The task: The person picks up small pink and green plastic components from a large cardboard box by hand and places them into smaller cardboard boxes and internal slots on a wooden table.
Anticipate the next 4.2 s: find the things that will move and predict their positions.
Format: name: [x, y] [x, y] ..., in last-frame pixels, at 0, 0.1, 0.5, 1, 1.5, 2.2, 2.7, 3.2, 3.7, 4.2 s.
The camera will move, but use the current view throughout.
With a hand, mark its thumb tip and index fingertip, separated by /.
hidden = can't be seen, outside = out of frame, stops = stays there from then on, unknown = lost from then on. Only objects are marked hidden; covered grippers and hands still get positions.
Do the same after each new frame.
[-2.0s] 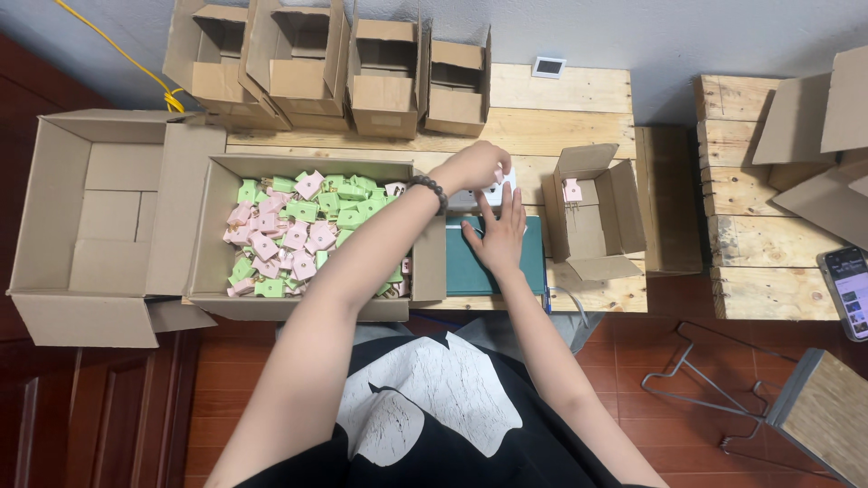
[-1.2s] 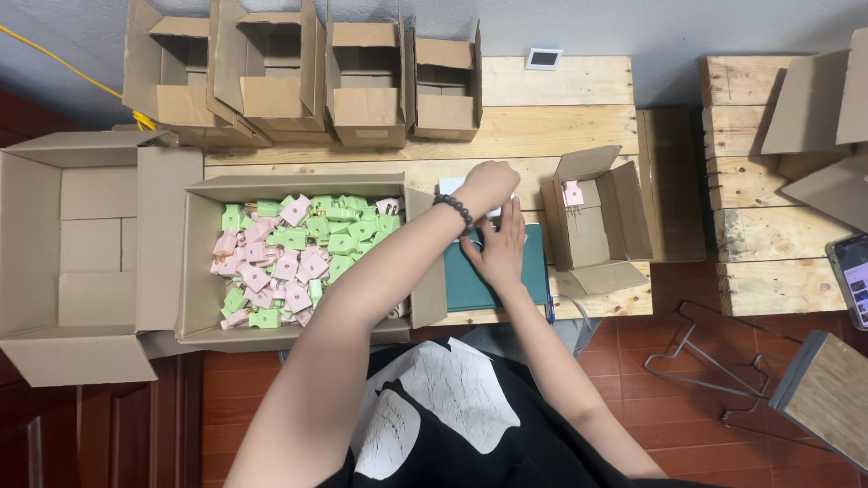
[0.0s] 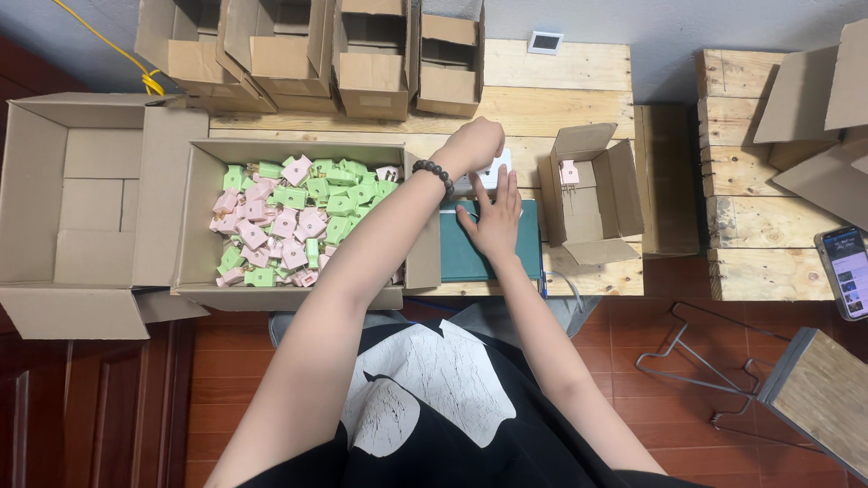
pink plastic plug: hidden hidden hidden hidden [476, 158] [467, 227] [590, 159] [579, 168] [579, 168] [566, 177]
left hand: [490, 155]/[498, 157] [490, 156]/[494, 159] [505, 159]/[507, 166] [488, 161]/[491, 162] [484, 179]/[484, 149] [454, 251]/[457, 205] [441, 249]/[451, 237] [444, 255]/[451, 246] [444, 255]/[449, 247] [361, 209]/[370, 196]
right hand: [456, 205]/[470, 174] [456, 206]/[472, 177] [458, 213]/[480, 189] [458, 210]/[475, 189] [457, 207]/[474, 177] [473, 242]/[481, 218] [589, 170]/[593, 165] [585, 180]/[586, 182] [579, 186]/[578, 183] [564, 227]/[557, 218]

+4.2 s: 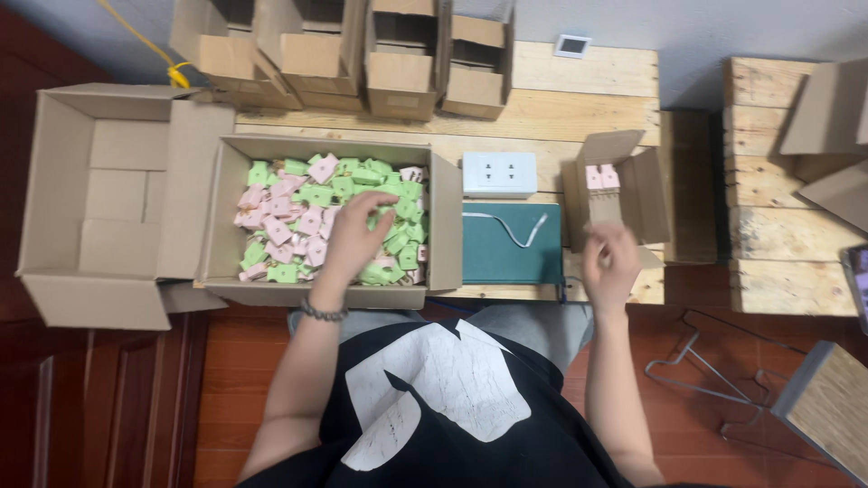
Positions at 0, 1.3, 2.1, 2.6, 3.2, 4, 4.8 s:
pink plastic plug: [323, 168] [344, 172] [507, 278] [509, 299] [506, 290] [502, 292] [492, 293]
left hand: [393, 212]/[401, 198] [338, 188]/[340, 156] [483, 293]/[493, 259] [497, 315]/[492, 279] [487, 302]/[495, 269] [493, 293]/[506, 275] [500, 315]/[498, 274]
right hand: [596, 235]/[590, 227] [498, 301]/[489, 296] [512, 292]/[530, 265] [513, 310]/[520, 283] [511, 304]/[528, 276] [491, 305]/[509, 291] [500, 294]/[500, 265]

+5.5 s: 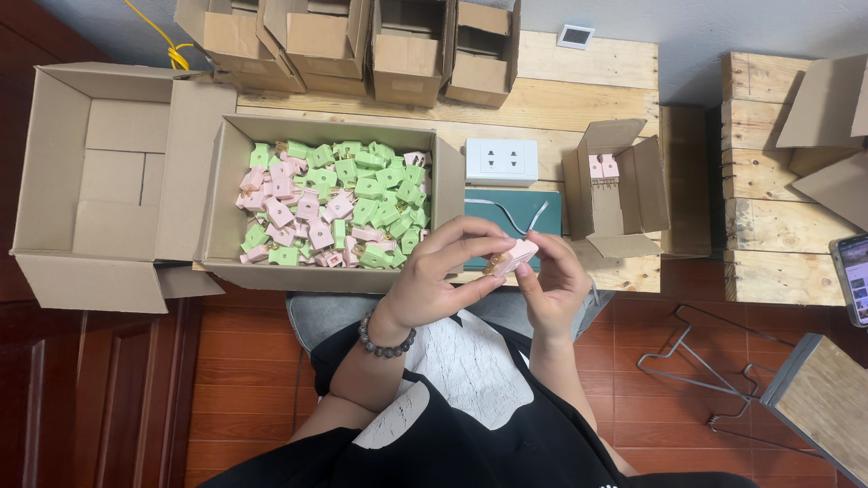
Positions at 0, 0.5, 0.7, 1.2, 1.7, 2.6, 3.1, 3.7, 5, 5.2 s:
left hand: [505, 275]/[511, 246] [509, 277]/[518, 248] [500, 263]/[514, 244] [500, 274]/[508, 253] [496, 266]/[515, 247] [506, 285]/[506, 231] [497, 272]/[515, 235] [505, 288]/[506, 225] [492, 268]/[506, 250] [493, 268]/[504, 257]
right hand: [516, 262]/[532, 233] [527, 263]/[535, 236] [527, 270]/[543, 254] [520, 272]/[534, 274] [517, 278]/[545, 258] [520, 287]/[552, 250] [520, 283]/[545, 257] [528, 282]/[547, 255] [513, 275]/[534, 268] [512, 273]/[531, 267]

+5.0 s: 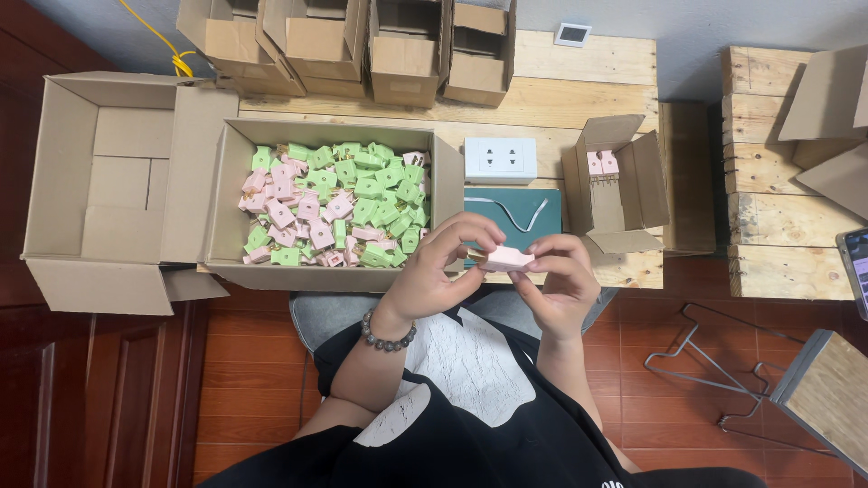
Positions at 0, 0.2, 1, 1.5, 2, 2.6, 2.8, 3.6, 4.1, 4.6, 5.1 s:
pink plastic plug: [507, 259] [509, 259] [484, 146] hidden hidden [509, 131] hidden hidden hidden hidden hidden
left hand: [487, 262]/[499, 244] [487, 262]/[498, 251] [494, 160]/[488, 136] [508, 151]/[508, 148] [516, 152]/[514, 154] [506, 142]/[512, 129] [492, 147]/[502, 147] [499, 161]/[501, 161] [488, 156]/[489, 151] [494, 158]/[489, 143] [512, 149]/[519, 146]
right hand: [509, 270]/[530, 262] [508, 268]/[527, 262] [502, 184]/[517, 158] [494, 182]/[520, 150] [497, 186]/[524, 153] [497, 184]/[520, 153] [497, 184]/[513, 153] [497, 184]/[506, 160] [490, 183]/[496, 156] [488, 185]/[495, 156] [485, 185]/[494, 165]

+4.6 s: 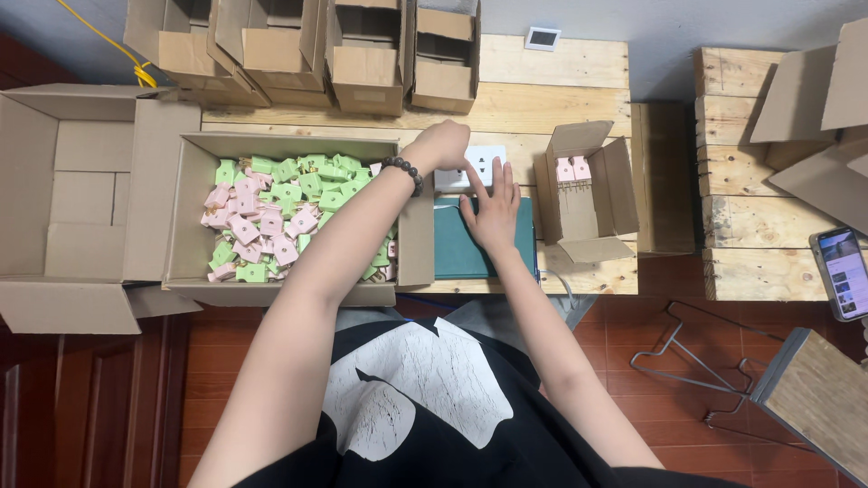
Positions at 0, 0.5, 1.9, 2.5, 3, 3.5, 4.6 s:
left hand: [465, 169]/[460, 154] [484, 159]/[492, 155] [447, 238]/[464, 221] [421, 263]/[429, 251] [423, 262]/[425, 260] [421, 263]/[426, 259] [301, 210]/[307, 188]
right hand: [461, 196]/[467, 167] [458, 195]/[467, 175] [479, 216]/[459, 221] [599, 177]/[601, 160] [559, 212]/[554, 207] [553, 218]/[550, 211] [470, 277]/[463, 267]

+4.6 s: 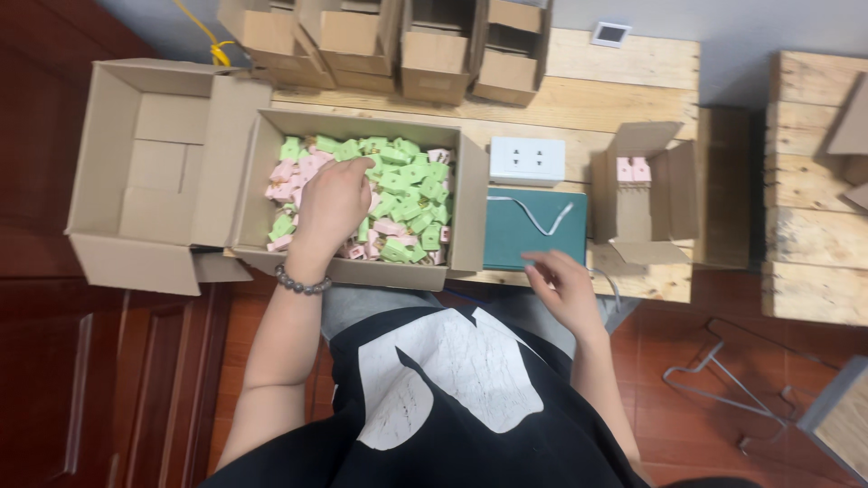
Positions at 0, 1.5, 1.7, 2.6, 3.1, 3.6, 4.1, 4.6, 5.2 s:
left hand: [366, 190]/[373, 170] [527, 266]/[542, 236] [527, 269]/[540, 237] [522, 263]/[539, 237] [525, 273]/[533, 239] [514, 250]/[529, 246] [524, 272]/[538, 249] [526, 274]/[541, 247] [527, 272]/[518, 254]
right hand: [527, 269]/[520, 259] [538, 287]/[555, 256] [540, 284]/[555, 258] [537, 278]/[558, 254] [545, 271]/[563, 248] [529, 276]/[545, 266] [533, 260]/[548, 232] [538, 261]/[551, 232] [547, 281]/[547, 268]

